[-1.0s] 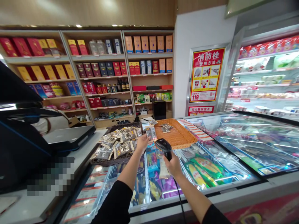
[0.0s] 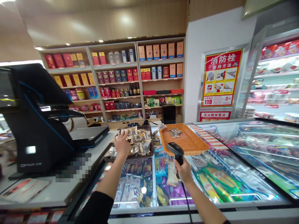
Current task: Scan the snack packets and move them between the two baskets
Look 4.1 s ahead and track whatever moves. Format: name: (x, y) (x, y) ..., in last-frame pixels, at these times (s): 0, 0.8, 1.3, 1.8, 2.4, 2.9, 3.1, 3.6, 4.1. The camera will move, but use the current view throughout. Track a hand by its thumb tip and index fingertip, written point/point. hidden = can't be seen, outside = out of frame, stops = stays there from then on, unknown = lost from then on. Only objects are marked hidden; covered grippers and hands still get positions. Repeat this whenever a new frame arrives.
black handheld barcode scanner: (177, 152) (195, 142) (196, 144) (195, 144) (170, 152) (172, 152) (172, 152) (176, 152) (176, 152)
small clear snack packet: (174, 134) (174, 134) (175, 133) (172, 134) (158, 137) (158, 137) (158, 137) (137, 137) hidden
left hand: (127, 141)/(129, 131) (180, 155)/(178, 156) (177, 132)/(175, 134) (173, 131)/(172, 131) (160, 141)/(158, 139) (159, 141)/(159, 139) (159, 141)/(159, 139) (135, 140)/(134, 135) (132, 140)/(130, 139)
right hand: (174, 159)/(176, 162) (191, 145)/(194, 149) (191, 148)/(192, 152) (191, 148)/(193, 152) (169, 160)/(169, 160) (170, 160)/(171, 159) (171, 160)/(171, 160) (173, 159)/(175, 163) (173, 159)/(175, 162)

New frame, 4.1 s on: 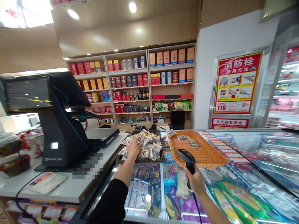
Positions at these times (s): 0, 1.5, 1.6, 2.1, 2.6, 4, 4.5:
black handheld barcode scanner: (188, 160) (219, 156) (219, 156) (198, 151) (181, 158) (184, 159) (203, 153)
small clear snack packet: (194, 144) (198, 140) (194, 140) (170, 136) (165, 140) (148, 139) hidden
left hand: (142, 143)/(140, 141) (200, 146)/(200, 145) unknown
right hand: (185, 167)/(187, 171) (214, 157)/(216, 163) (214, 157)/(215, 163) (195, 157)/(196, 159) (179, 166)/(179, 167) (181, 166)/(184, 170) (199, 157)/(202, 163)

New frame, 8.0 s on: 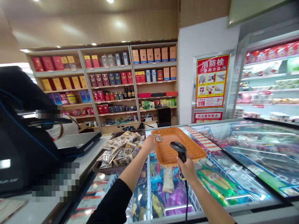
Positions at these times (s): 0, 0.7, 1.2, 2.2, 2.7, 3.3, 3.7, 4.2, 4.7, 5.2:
black handheld barcode scanner: (180, 151) (187, 149) (187, 151) (172, 157) (174, 157) (176, 156) (186, 150) (184, 149) (185, 155) (166, 164)
small clear snack packet: (158, 138) (167, 144) (165, 143) (160, 142) (161, 143) (135, 137) hidden hidden hidden hidden
small clear snack packet: hidden hidden hidden hidden hidden hidden hidden (152, 143) (153, 154) (149, 152)
left hand: (156, 141)/(157, 139) (168, 144)/(165, 143) unknown
right hand: (177, 157)/(179, 160) (184, 154)/(185, 157) (181, 156)/(183, 159) (168, 164)/(170, 170) (169, 164)/(171, 169) (172, 161)/(173, 166) (182, 153)/(183, 158) (180, 152)/(182, 157) (179, 161)/(181, 166) (166, 173)/(166, 172)

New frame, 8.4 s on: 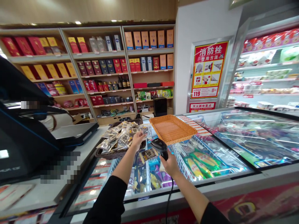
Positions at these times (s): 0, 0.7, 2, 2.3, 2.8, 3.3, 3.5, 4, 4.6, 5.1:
black handheld barcode scanner: (160, 148) (169, 148) (168, 146) (166, 147) (166, 146) (167, 147) (167, 147) (166, 147) (167, 144) (176, 135)
small clear snack packet: (145, 131) (138, 128) hidden hidden hidden hidden hidden hidden hidden hidden
small clear snack packet: (148, 155) (148, 155) (147, 134) (151, 135) (151, 135) (151, 135) (151, 135) (151, 136) hidden hidden
left hand: (148, 134)/(145, 135) (136, 130)/(136, 124) (147, 135)/(147, 134) (147, 138)/(148, 135) (147, 138)/(148, 138) (147, 138)/(149, 137) (147, 138)/(149, 136) (148, 138)/(149, 136) (122, 138)/(127, 135) (153, 134)/(156, 134)
right hand: (160, 156)/(161, 154) (166, 153)/(167, 155) (165, 153)/(166, 154) (164, 154)/(164, 154) (164, 154)/(165, 155) (164, 154)/(165, 156) (164, 154)/(165, 157) (164, 155)/(164, 156) (163, 149)/(165, 153) (172, 138)/(174, 143)

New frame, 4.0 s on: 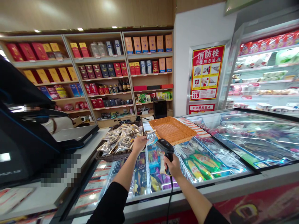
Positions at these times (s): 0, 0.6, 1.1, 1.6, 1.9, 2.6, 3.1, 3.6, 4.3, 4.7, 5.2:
black handheld barcode scanner: (166, 149) (167, 146) (176, 137) (175, 134) (177, 136) (159, 146) (158, 146) (164, 144) (156, 146) (165, 145) (171, 144)
small clear snack packet: (147, 133) (147, 133) (147, 133) (147, 134) (146, 134) (144, 135) (143, 134) (137, 128) hidden hidden hidden
left hand: (148, 140)/(149, 138) (123, 140)/(127, 137) (154, 136)/(156, 135) (155, 136)/(154, 135) (153, 143)/(155, 144) (143, 135)/(143, 134) (142, 135)/(141, 133) (132, 133)/(136, 127) (119, 139)/(122, 137) (123, 151)/(123, 148) (125, 135)/(124, 135)
right hand: (164, 156)/(164, 158) (164, 151)/(166, 154) (172, 140)/(174, 145) (172, 137)/(173, 140) (173, 139)/(175, 143) (159, 153)/(160, 154) (158, 154)/(159, 155) (161, 149)/(163, 152) (153, 150)/(156, 153) (161, 150)/(164, 153) (167, 148)/(169, 150)

